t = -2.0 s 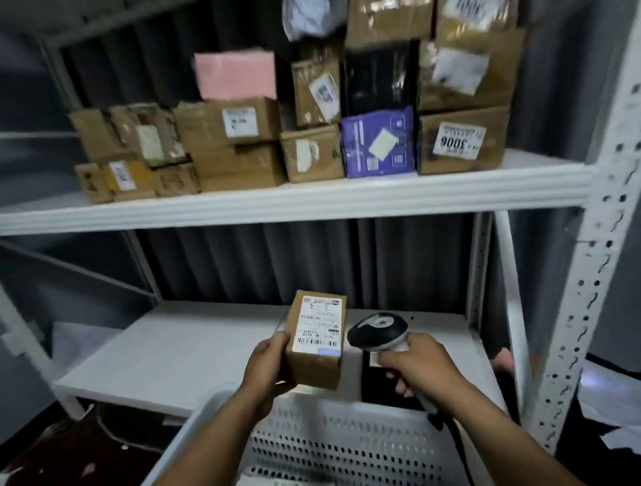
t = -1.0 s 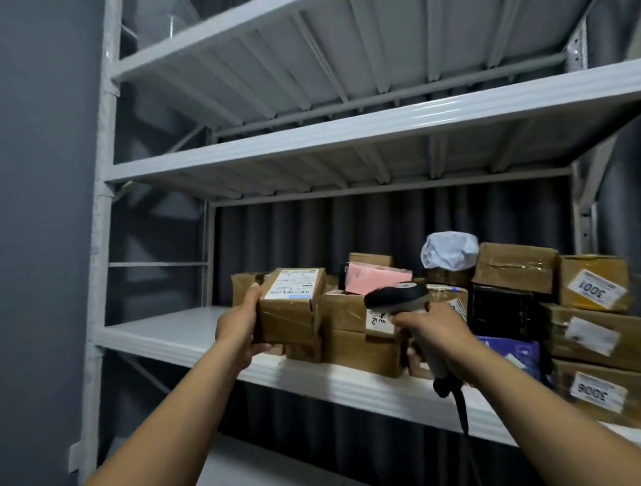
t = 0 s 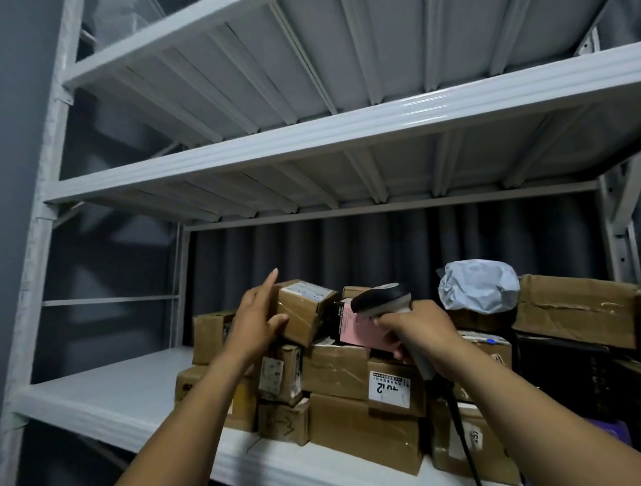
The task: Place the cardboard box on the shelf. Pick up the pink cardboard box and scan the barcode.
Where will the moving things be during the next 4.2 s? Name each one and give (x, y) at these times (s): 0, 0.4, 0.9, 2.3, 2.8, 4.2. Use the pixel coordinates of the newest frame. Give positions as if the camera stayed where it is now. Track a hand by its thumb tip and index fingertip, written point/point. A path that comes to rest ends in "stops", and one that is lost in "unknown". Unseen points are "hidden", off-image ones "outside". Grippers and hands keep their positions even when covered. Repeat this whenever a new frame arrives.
handheld barcode scanner: (384, 303) (396, 321) outside hidden hidden hidden
left hand: (285, 314)/(274, 271) (295, 329)/(289, 284) outside/(310, 421) unknown
right hand: (378, 320)/(384, 326) (387, 340)/(394, 349) outside unknown

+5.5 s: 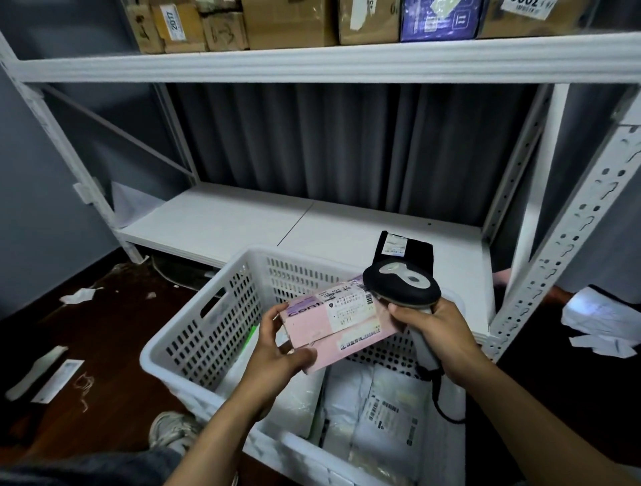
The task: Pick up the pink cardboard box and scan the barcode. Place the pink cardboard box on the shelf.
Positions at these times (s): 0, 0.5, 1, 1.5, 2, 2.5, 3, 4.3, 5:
handheld barcode scanner: (404, 288) (396, 290) (397, 299) (407, 287) (408, 259) (440, 209) outside outside (160, 7)
pink contact lenses box: (337, 321) (325, 317) (301, 307) (303, 302) (314, 294) (320, 249) (184, 98) (87, 12) (115, 25)
left hand: (315, 349)/(297, 308) (305, 336)/(293, 305) (299, 344)/(267, 304) (294, 339)/(265, 298) (296, 322)/(270, 288) (269, 249)/(269, 225) (142, 112)/(109, 62) (94, 25)/(54, 7) (136, 45)/(117, 30)
right hand: (388, 310)/(391, 292) (381, 312)/(380, 294) (399, 325)/(402, 330) (408, 313)/(413, 326) (399, 284)/(399, 280) (407, 235)/(407, 223) (289, 46)/(304, 49) (151, 9)/(158, 12) (160, 27)/(167, 31)

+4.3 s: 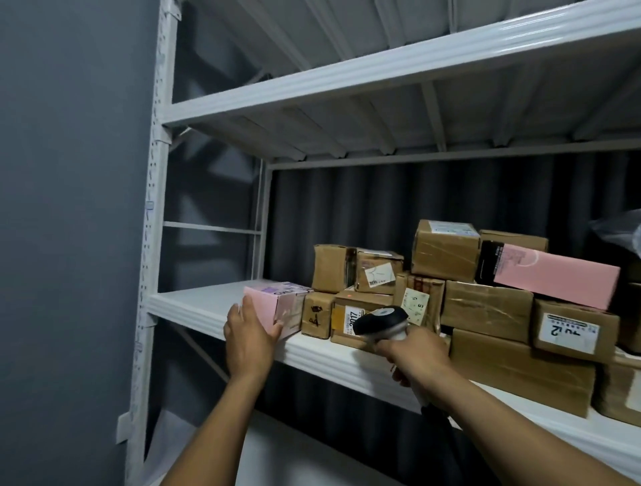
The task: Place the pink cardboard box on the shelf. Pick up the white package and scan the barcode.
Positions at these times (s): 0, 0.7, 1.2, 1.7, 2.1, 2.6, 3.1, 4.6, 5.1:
handheld barcode scanner: (383, 325) (373, 332) (475, 408) outside outside outside outside outside outside
left hand: (282, 322)/(249, 300) (306, 334)/(285, 309) (362, 406)/(342, 360) outside outside outside outside outside outside
right hand: (375, 343)/(382, 346) (368, 350)/(375, 355) (471, 440)/(483, 446) outside unknown

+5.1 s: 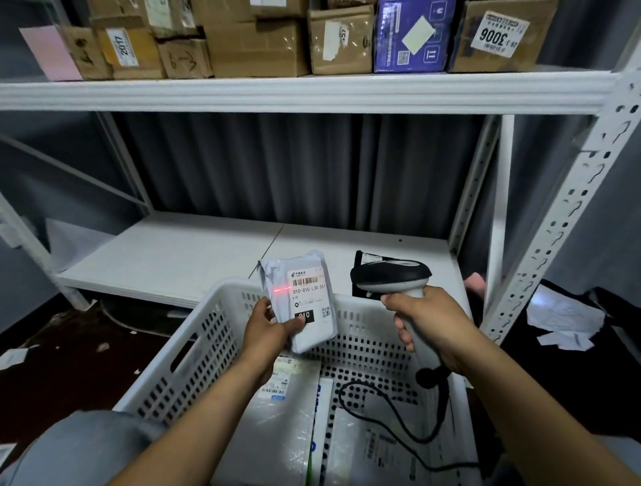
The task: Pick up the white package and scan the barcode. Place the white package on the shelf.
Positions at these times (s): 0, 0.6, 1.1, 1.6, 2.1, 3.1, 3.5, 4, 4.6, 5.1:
handheld barcode scanner: (395, 279) (336, 250) (182, 33) outside outside outside outside (323, 273) (331, 351) (315, 360)
small white plastic-wrapped package: (299, 301) (260, 277) (93, 115) outside outside outside (47, 5) stops
left hand: (302, 322)/(285, 300) (236, 284)/(244, 285) (32, 96)/(47, 101) outside outside (67, 14)/outside (97, 27)/(94, 1) (244, 293)/(244, 271) (256, 403)/(244, 380) (258, 410)/(235, 375)
right hand: (383, 297)/(388, 309) (315, 270)/(317, 275) (172, 70)/(187, 85) outside outside/(125, 1) outside/(138, 3) outside/(169, 0) (322, 301)/(332, 302) (332, 370)/(342, 375) (315, 376)/(326, 380)

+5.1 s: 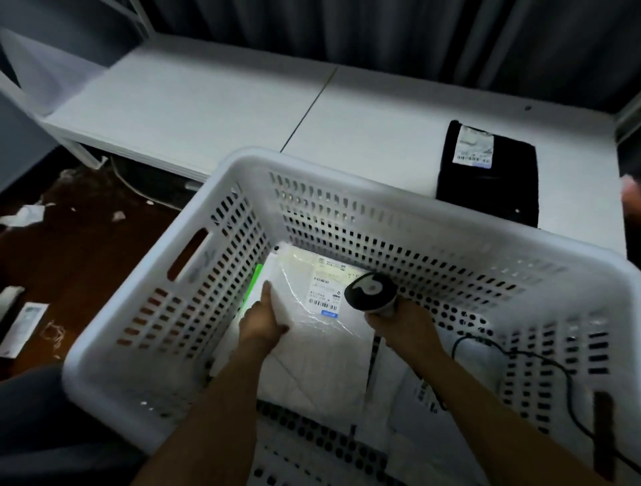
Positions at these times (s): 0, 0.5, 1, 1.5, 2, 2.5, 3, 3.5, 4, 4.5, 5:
handheld barcode scanner: (373, 294) (469, 219) outside outside outside (638, 82) (540, 112) (517, 125) (508, 137) (409, 231) (372, 265)
glossy white bubble mailer: (309, 336) (298, 270) (347, 135) (357, 131) (365, 155) (410, 83) (385, 142) (378, 154) (377, 143) stops
white padded envelope with 4003 sticker: hidden (303, 304) (303, 304) (303, 304) (303, 304) (303, 304) (303, 304) (303, 304) (303, 304) (303, 304) (293, 333)
left hand: (288, 326)/(261, 280) (258, 219)/(271, 204) (250, 146)/(246, 104) (266, 137)/(262, 99) (287, 135)/(278, 109) (371, 48)/(367, 35) (339, 125)/(344, 114) (372, 186)/(368, 164) (379, 157)/(389, 124) (289, 308)/(287, 284) (277, 322)/(254, 318)
right hand: (370, 313)/(387, 327) (455, 258)/(471, 274) outside outside outside (610, 109)/(613, 129) (522, 138)/(546, 145) (503, 146)/(517, 149) (496, 160)/(502, 170) (408, 256)/(419, 267) (374, 287)/(388, 294)

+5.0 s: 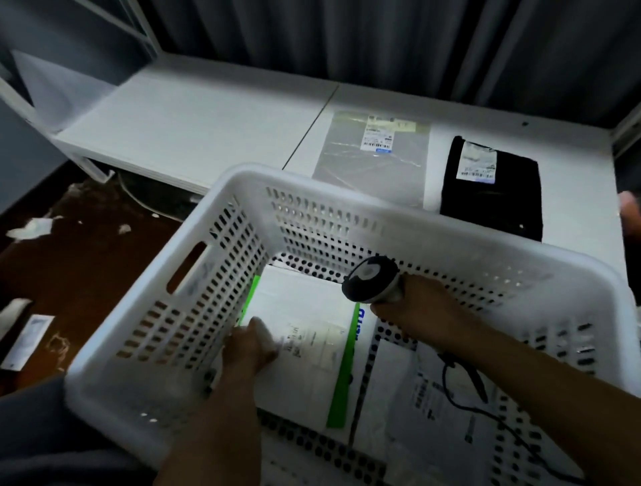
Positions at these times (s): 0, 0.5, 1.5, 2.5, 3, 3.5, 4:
handheld barcode scanner: (374, 281) (373, 285) (592, 195) (570, 161) outside outside (621, 101)
white padded envelope with 4003 sticker: (295, 346) (318, 347) (343, 211) (318, 105) (314, 113) (328, 124) (361, 135)
left hand: (280, 335)/(257, 331) (283, 362)/(256, 328) (224, 219)/(239, 162) (244, 176)/(226, 118) (230, 176)/(213, 119) (251, 186)/(236, 132) (343, 167)/(329, 145)
right hand: (375, 303)/(389, 310) (376, 308)/(395, 318) (531, 254)/(527, 253) (516, 207)/(521, 236) (602, 181)/(626, 222) (600, 166)/(618, 214) (589, 136)/(598, 158)

